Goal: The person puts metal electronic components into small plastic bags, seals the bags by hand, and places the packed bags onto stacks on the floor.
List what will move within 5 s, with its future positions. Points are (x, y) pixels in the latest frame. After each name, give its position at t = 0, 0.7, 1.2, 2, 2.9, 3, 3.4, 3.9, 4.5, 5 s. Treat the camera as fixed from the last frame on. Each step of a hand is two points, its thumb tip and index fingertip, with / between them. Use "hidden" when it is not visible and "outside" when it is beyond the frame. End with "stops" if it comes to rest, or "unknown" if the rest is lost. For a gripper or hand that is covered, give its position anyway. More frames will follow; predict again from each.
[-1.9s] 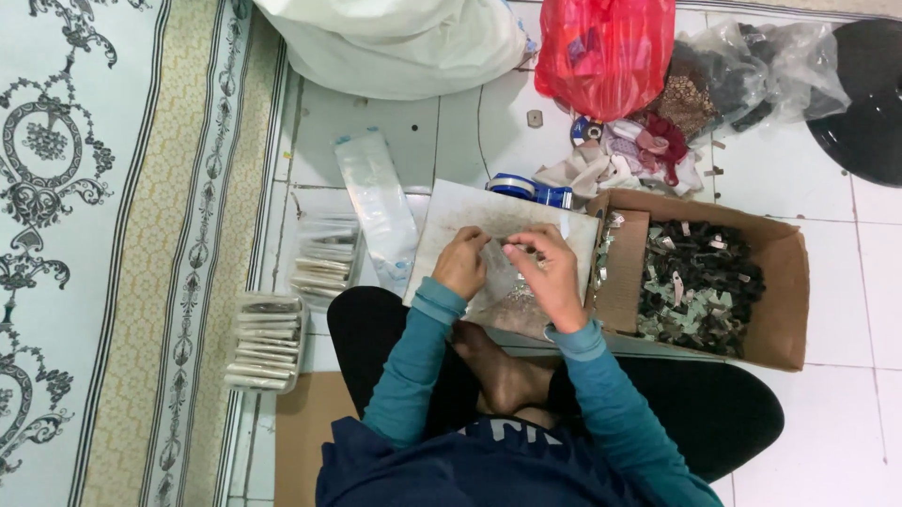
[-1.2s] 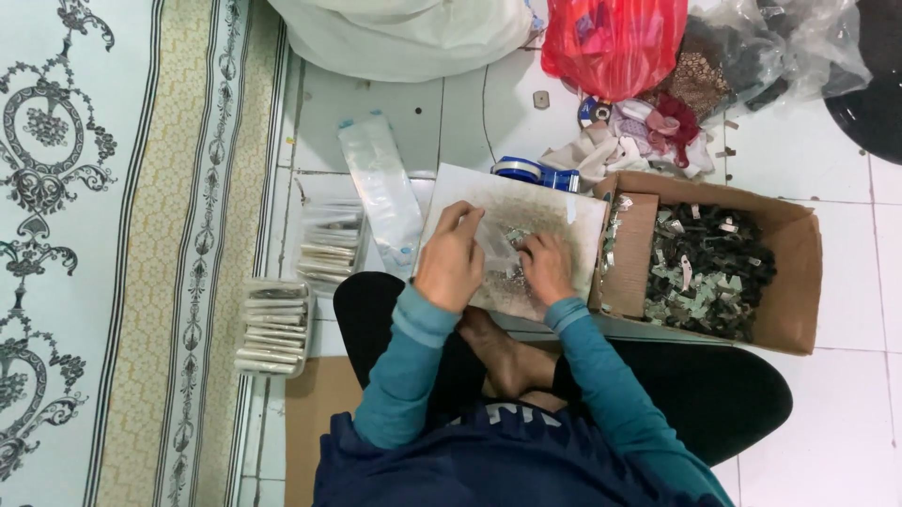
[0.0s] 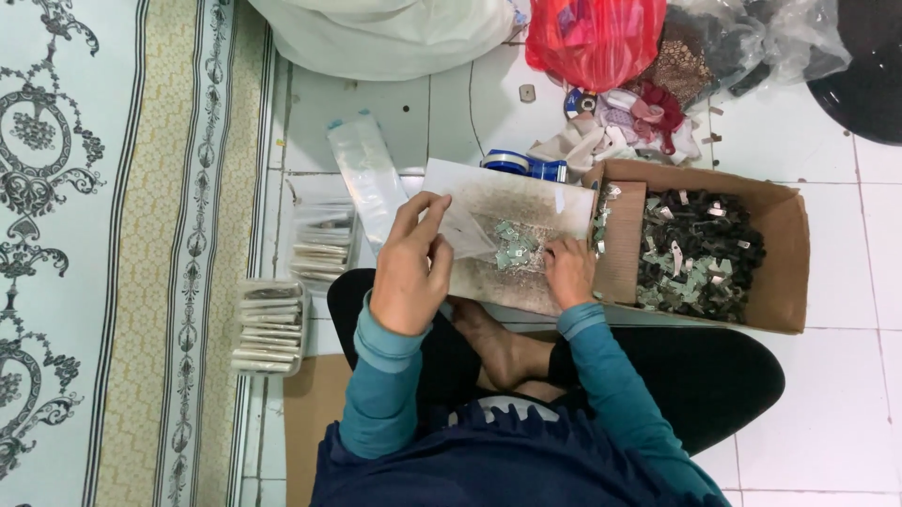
small clear plastic bag: (467, 235) (508, 243) (478, 241) (489, 239) (503, 243) (508, 243) (472, 249) (507, 244) (478, 238) (492, 246)
left hand: (435, 242)/(447, 196) (494, 238)/(498, 208) (453, 252)/(463, 205) (466, 245)/(473, 206) (504, 243)/(507, 215) (500, 244)/(503, 214) (445, 263)/(449, 210) (488, 244)/(490, 211) (453, 251)/(458, 204) (476, 246)/(480, 210)
right hand: (544, 256)/(547, 248) (535, 219)/(537, 211) (534, 245)/(534, 237) (525, 217)/(520, 210) (531, 230)/(534, 220) (526, 226)/(529, 214) (513, 234)/(518, 224) (533, 233)/(538, 226) (520, 227)/(520, 217) (509, 233)/(516, 233)

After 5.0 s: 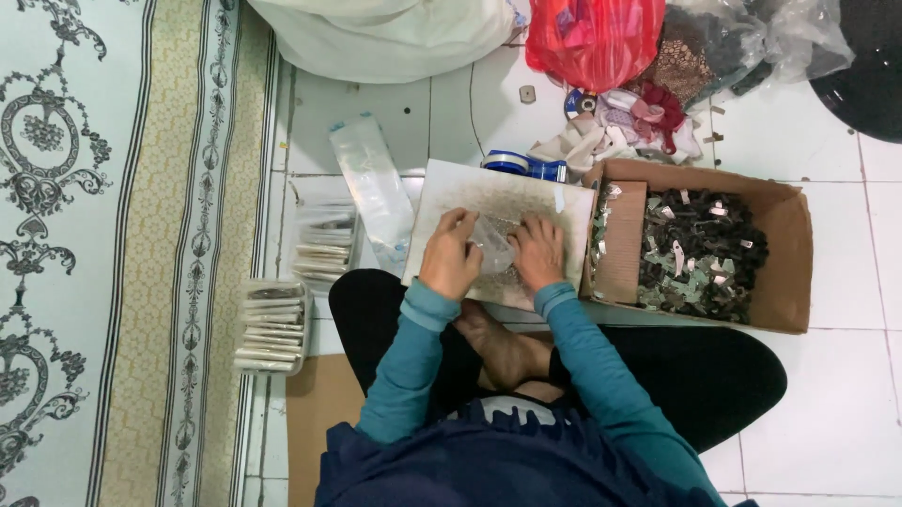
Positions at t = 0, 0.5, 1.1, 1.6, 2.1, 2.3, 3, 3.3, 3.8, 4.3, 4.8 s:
small clear plastic bag: (489, 246) (502, 248) (481, 230) (500, 246) (506, 239) (490, 229) (498, 245) (492, 235) (482, 224) (499, 240) (477, 220)
left hand: (474, 247)/(477, 211) (493, 251)/(493, 224) (461, 236)/(464, 188) (494, 251)/(493, 217) (492, 246)/(495, 209) (473, 242)/(475, 197) (486, 245)/(486, 210) (473, 243)/(474, 205) (463, 234)/(466, 188) (487, 241)/(484, 208) (453, 228)/(453, 177)
right hand: (508, 235)/(515, 235) (518, 230)/(516, 223) (528, 250)/(530, 246) (548, 251)/(547, 236) (529, 225)/(530, 205) (536, 220)/(538, 204) (533, 227)/(532, 218) (529, 219)/(529, 206) (525, 242)/(530, 238) (513, 222)/(512, 214) (514, 247)/(509, 234)

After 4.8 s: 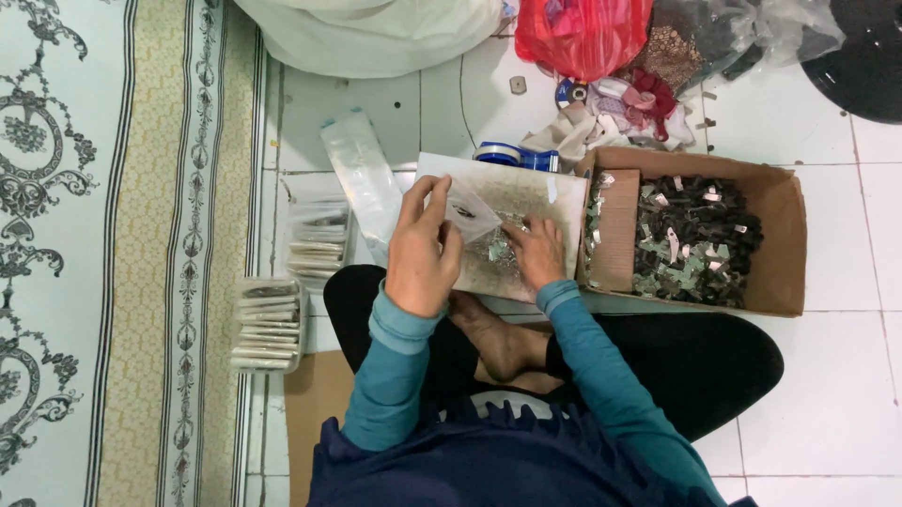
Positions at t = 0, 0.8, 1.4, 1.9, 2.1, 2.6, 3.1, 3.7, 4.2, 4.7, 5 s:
small clear plastic bag: (471, 217) (486, 230) (480, 228) (490, 237) (490, 242) (457, 213) (482, 234) (491, 235) (474, 222) (491, 234) (475, 218)
small metal clip: hidden hidden (530, 231) (519, 215) (493, 226) (450, 201) hidden hidden hidden hidden hidden
left hand: (446, 226)/(445, 174) (467, 239)/(466, 199) (464, 231)/(464, 193) (481, 243)/(475, 208) (487, 239)/(483, 206) (430, 223)/(426, 169) (467, 236)/(463, 200) (479, 240)/(475, 205) (452, 229)/(450, 182) (480, 239)/(475, 204) (454, 224)/(450, 181)
right hand: (510, 242)/(505, 229) (514, 214)/(516, 205) (527, 232)/(531, 227) (522, 221)/(524, 213) (502, 222)/(503, 216) (508, 250)/(509, 237) (515, 248)/(517, 240) (509, 216)/(510, 208) (512, 241)/(515, 238) (508, 220)/(506, 214) (515, 215)/(516, 204)

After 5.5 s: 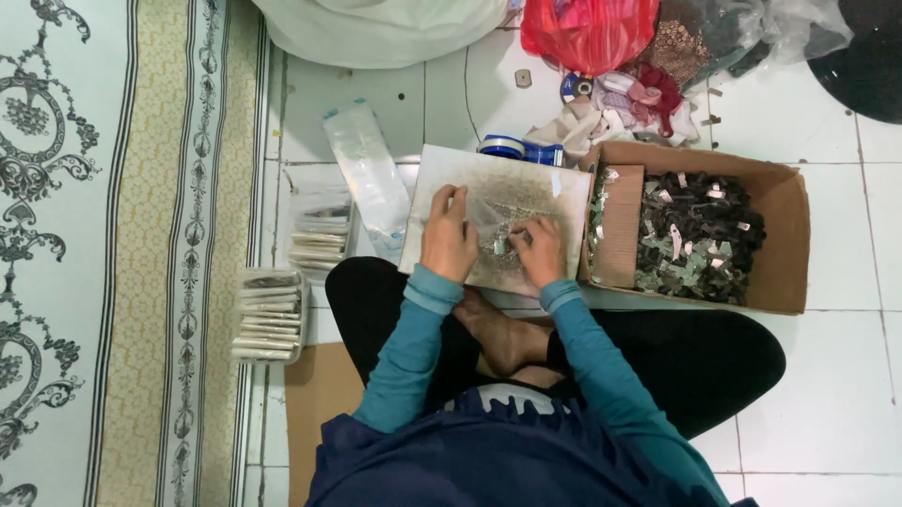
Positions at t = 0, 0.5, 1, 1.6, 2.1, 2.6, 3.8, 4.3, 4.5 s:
small clear plastic bag: (483, 223) (489, 230) (469, 205) (492, 235) (473, 216) (482, 222) (477, 217) (494, 230) (494, 232)
small metal clip: (510, 235) (483, 230) (464, 198) hidden hidden hidden hidden hidden hidden
left hand: (468, 224)/(463, 185) (480, 237)/(476, 199) (445, 213)/(440, 160) (484, 241)/(482, 207) (452, 225)/(448, 179) (467, 226)/(466, 188) (462, 230)/(456, 181) (481, 232)/(478, 197) (487, 234)/(484, 198)
right hand: (512, 235)/(514, 231) (509, 212)/(513, 205) (505, 249)/(508, 233) (521, 239)/(529, 220) (505, 228)/(511, 215) (510, 244)/(517, 237) (524, 235)/(524, 228) (528, 228)/(533, 212) (514, 217)/(520, 204)

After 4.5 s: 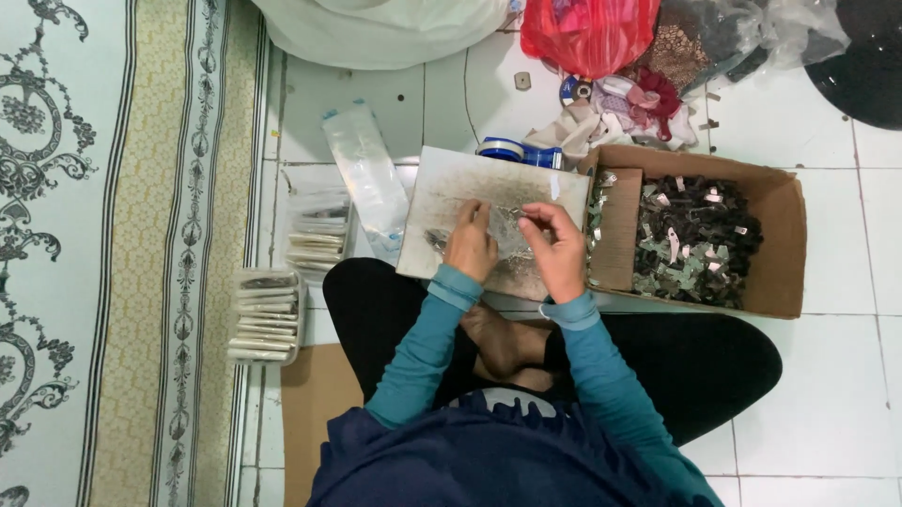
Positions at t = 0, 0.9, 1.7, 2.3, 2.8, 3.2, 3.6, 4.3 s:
small clear plastic bag: (496, 237) (500, 228) (483, 208) (495, 226) (481, 202) (484, 214) (491, 223) (482, 213)
left hand: (490, 238)/(486, 202) (486, 232)/(486, 193) (466, 223)/(467, 174) (478, 228)/(476, 191) (463, 214)/(465, 163) (468, 219)/(468, 178) (480, 227)/(478, 190) (462, 214)/(461, 173)
right hand: (517, 222)/(523, 208) (537, 247)/(533, 230) (521, 243)/(518, 230) (529, 224)/(532, 216) (518, 225)/(513, 215) (514, 240)/(516, 236) (504, 211)/(505, 199) (519, 249)/(523, 244)

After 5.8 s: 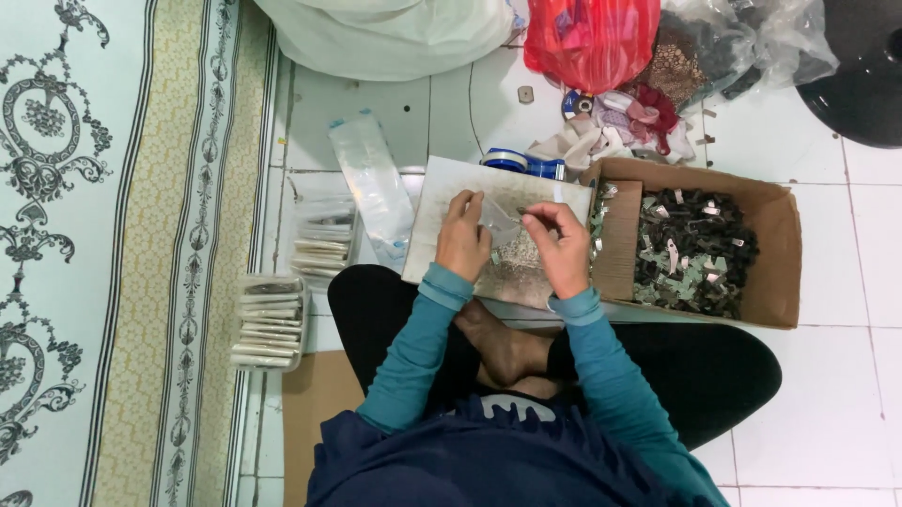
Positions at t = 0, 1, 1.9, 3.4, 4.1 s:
small clear plastic bag: (499, 223) (485, 234) (499, 204) (499, 252) (518, 268)
left hand: (481, 226)/(480, 188) (464, 234)/(462, 199) (481, 212)/(479, 170) (458, 223)/(461, 205) (510, 241)/(517, 224)
right hand: (524, 218)/(529, 210) (500, 257)/(501, 252) (517, 199)/(540, 161) (518, 270)/(514, 262) (523, 293)/(518, 283)

